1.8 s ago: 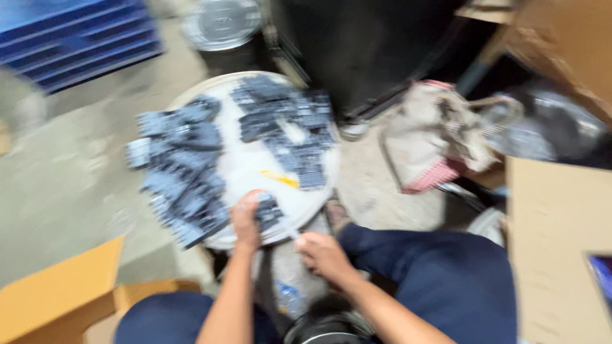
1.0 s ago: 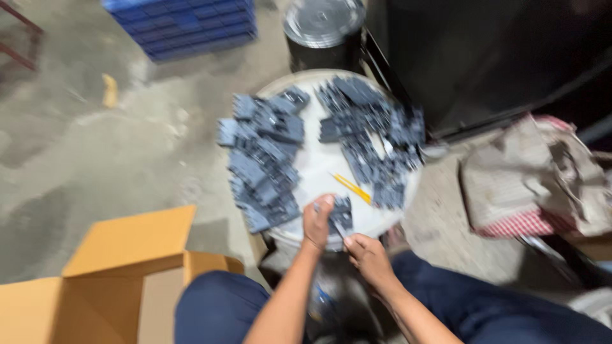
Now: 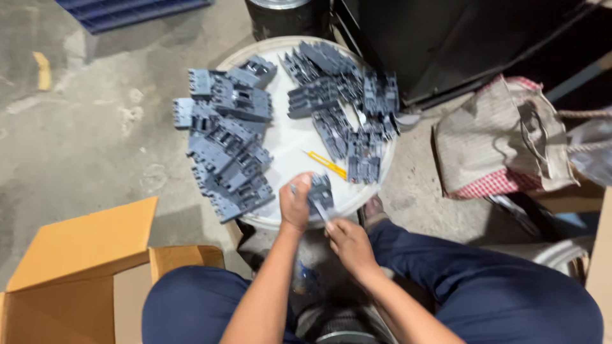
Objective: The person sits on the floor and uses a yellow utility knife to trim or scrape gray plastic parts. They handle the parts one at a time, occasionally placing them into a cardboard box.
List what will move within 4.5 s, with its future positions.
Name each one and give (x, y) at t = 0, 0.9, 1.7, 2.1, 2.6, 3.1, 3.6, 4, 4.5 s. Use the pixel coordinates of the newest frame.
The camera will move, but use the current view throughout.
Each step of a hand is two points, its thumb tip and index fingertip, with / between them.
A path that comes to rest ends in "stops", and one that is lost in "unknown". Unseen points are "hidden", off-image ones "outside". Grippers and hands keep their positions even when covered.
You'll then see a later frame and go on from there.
yellow utility knife: (327, 163) (327, 163) (327, 163) (327, 163) (321, 158) (365, 154) (458, 199) (454, 222) (417, 206)
metal file with wooden handle: (324, 216) (335, 225) (328, 201) (360, 210) (329, 187) stops
gray plastic housing: (318, 194) (327, 192) (330, 187) (328, 189) (263, 176) (297, 171) (409, 221) (397, 182) (386, 169)
left hand: (305, 180)/(314, 177) (314, 177)/(326, 177) (316, 173)/(328, 173) (311, 168)/(318, 167) (219, 158)/(244, 150) (270, 149)/(288, 146) (391, 173)/(413, 192) (382, 158)/(407, 146) (370, 157)/(386, 130)
right hand: (325, 217)/(324, 230) (345, 232)/(344, 246) (333, 207)/(335, 223) (369, 222)/(366, 232) (331, 172)/(331, 165) (363, 150)/(361, 143) (427, 211)/(432, 198) (436, 223)/(447, 206) (418, 221)/(425, 221)

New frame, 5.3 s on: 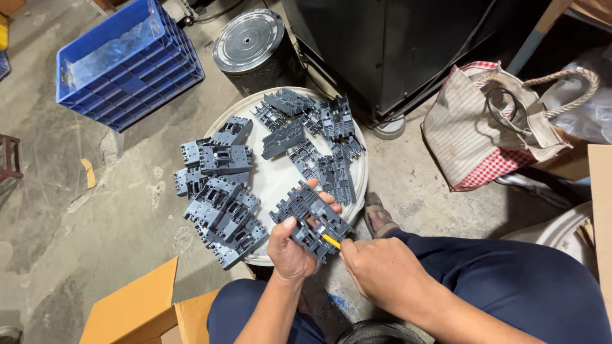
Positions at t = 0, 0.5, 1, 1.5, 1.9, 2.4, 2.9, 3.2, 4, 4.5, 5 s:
yellow utility knife: (332, 242) (360, 210) (369, 201) (325, 240) (327, 239) (332, 229) (329, 235) (328, 241) (352, 216) (349, 226) (363, 208)
gray plastic housing: (312, 221) (307, 214) (338, 268) (293, 215) (303, 217) (311, 218) (312, 223) (308, 223) (306, 214) (307, 213) (226, 183)
left hand: (291, 220)/(314, 180) (266, 211)/(296, 175) (328, 248)/(362, 236) (249, 207)/(284, 175) (274, 218)/(293, 175) (294, 226)/(306, 178) (292, 228)/(309, 182) (284, 222)/(307, 181) (257, 197)/(297, 175) (255, 197)/(298, 180) (216, 168)/(192, 164)
right hand: (346, 259)/(356, 259) (339, 229)/(342, 207) (349, 240)/(344, 197) (336, 255)/(332, 245) (335, 252)/(348, 255) (339, 244)/(352, 247) (338, 252)/(351, 253) (338, 256)/(348, 253) (345, 227)/(344, 209) (342, 241)/(341, 217) (361, 221)/(359, 204)

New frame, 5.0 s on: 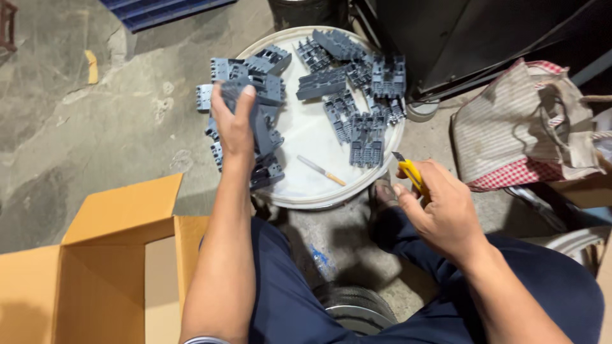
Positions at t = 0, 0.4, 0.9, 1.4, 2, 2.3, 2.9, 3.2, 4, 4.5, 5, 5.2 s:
yellow utility knife: (411, 174) (404, 175) (393, 172) (393, 175) (381, 179) (385, 180) (389, 177) (389, 177) (393, 172) (359, 166) (333, 147) (345, 158)
gray plastic housing: (247, 113) (199, 73) (208, 75) (209, 98) (246, 41) (287, 59) (285, 62) stops
gray plastic housing: (313, 55) (313, 55) (313, 55) (313, 55) (313, 55) (313, 55) (313, 55) (320, 49) (319, 23) (310, 165) (270, 153) (270, 148)
left hand: (248, 90)/(219, 79) (218, 78)/(163, 53) (220, 65)/(181, 56) (188, 73)/(204, 95) (254, 55)/(228, 28) (281, 70)/(284, 46) (304, 62)/(307, 46) (310, 59)/(312, 61) (301, 38)/(307, 23) (300, 159)/(310, 135) (260, 136)/(264, 131) (264, 129)/(264, 120)
right hand: (399, 188)/(403, 170) (398, 189)/(400, 170) (384, 186)/(384, 164) (386, 189)/(385, 166) (375, 191)/(371, 169) (381, 189)/(380, 166) (390, 180)/(391, 155) (393, 178)/(393, 153) (403, 176)/(404, 152) (370, 172)/(364, 164) (328, 176)/(328, 167) (324, 174)/(324, 169)

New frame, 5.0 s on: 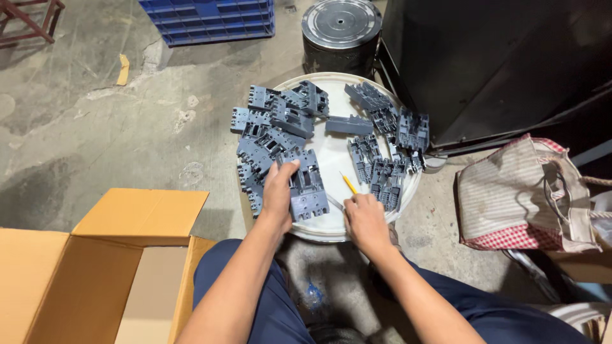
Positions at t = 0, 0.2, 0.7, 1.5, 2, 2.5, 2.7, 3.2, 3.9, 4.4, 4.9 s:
yellow utility knife: (351, 186) (358, 198) stops
metal file with wooden handle: (337, 204) (337, 205) (381, 208) (383, 213) (256, 297) (406, 219) (405, 230) (360, 243) (348, 238) (344, 229) (343, 225)
gray plastic housing: (306, 185) (309, 180) (327, 194) (340, 197) (366, 189) (341, 203) (342, 203) (348, 214) (341, 208) stops
left hand: (294, 166)/(297, 162) (300, 160)/(299, 152) (320, 175)/(324, 164) (340, 185)/(340, 178) (378, 198)/(366, 193) (344, 185)/(340, 181) (339, 184)/(339, 185) (343, 199)/(353, 196) (333, 191)/(339, 191) stops
right hand: (347, 214)/(347, 206) (341, 211)/(341, 206) (394, 224)/(384, 215) (384, 220)/(376, 218) (304, 321)/(291, 307) (414, 236)/(407, 243) (415, 244)/(406, 252) (366, 253)/(362, 261) (354, 245)/(349, 254) (352, 238)/(348, 247) (347, 231)/(344, 241)

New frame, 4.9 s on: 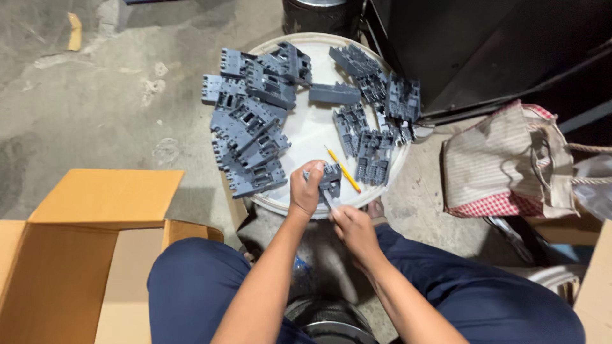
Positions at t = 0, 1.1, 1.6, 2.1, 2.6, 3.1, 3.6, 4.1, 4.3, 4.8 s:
metal file with wooden handle: (330, 203) (353, 173) (358, 176) (352, 195) (343, 220) (332, 211) (359, 207) (454, 174) (437, 168) (434, 171)
gray plastic housing: (329, 180) (331, 161) (333, 164) (331, 174) (328, 186) (330, 187) (326, 182) (403, 207) (398, 217) (347, 178)
left hand: (320, 167)/(325, 168) (335, 149)/(336, 151) (337, 150)/(332, 144) (345, 148)/(345, 148) (322, 171)/(327, 171) (324, 175)/(329, 175) (315, 166)/(323, 166) (373, 197)/(384, 180) (384, 227)/(383, 185) (357, 181)/(348, 175)
right hand: (334, 209)/(332, 220) (354, 180)/(355, 189) (362, 181)/(363, 191) (355, 178)/(356, 186) (351, 232)/(348, 244) (339, 218)/(336, 229) (364, 216)/(360, 224) (422, 195)/(424, 190) (424, 182)/(422, 185) (424, 184)/(418, 189)

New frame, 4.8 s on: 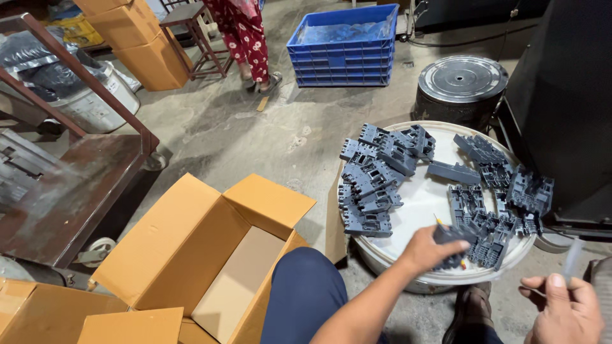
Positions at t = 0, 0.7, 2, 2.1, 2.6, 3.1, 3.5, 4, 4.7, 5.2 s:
metal file with wooden handle: (570, 264) (521, 254) (439, 285) (436, 282) (427, 265) (428, 275) (426, 270) (425, 265) (453, 290) (447, 271)
gray plastic housing: (453, 245) (438, 244) (432, 249) (432, 249) (437, 249) (435, 248) (432, 247) (431, 250) (433, 257) (413, 222)
left hand: (465, 249)/(455, 243) (442, 233)/(434, 242) (428, 229)/(432, 239) (428, 230)/(431, 240) (433, 235)/(434, 242) (429, 229)/(431, 239) (426, 230)/(428, 240) (426, 229)/(428, 237) (430, 239)/(435, 246) (403, 194)/(409, 212)
right hand: (553, 276)/(544, 280) (514, 269)/(506, 269) (444, 297)/(438, 308) (441, 295)/(435, 307) (428, 272)/(423, 284) (428, 276)/(423, 287) (427, 274)/(421, 284) (427, 274)/(421, 286) (452, 303)/(447, 314) (455, 287)/(456, 275)

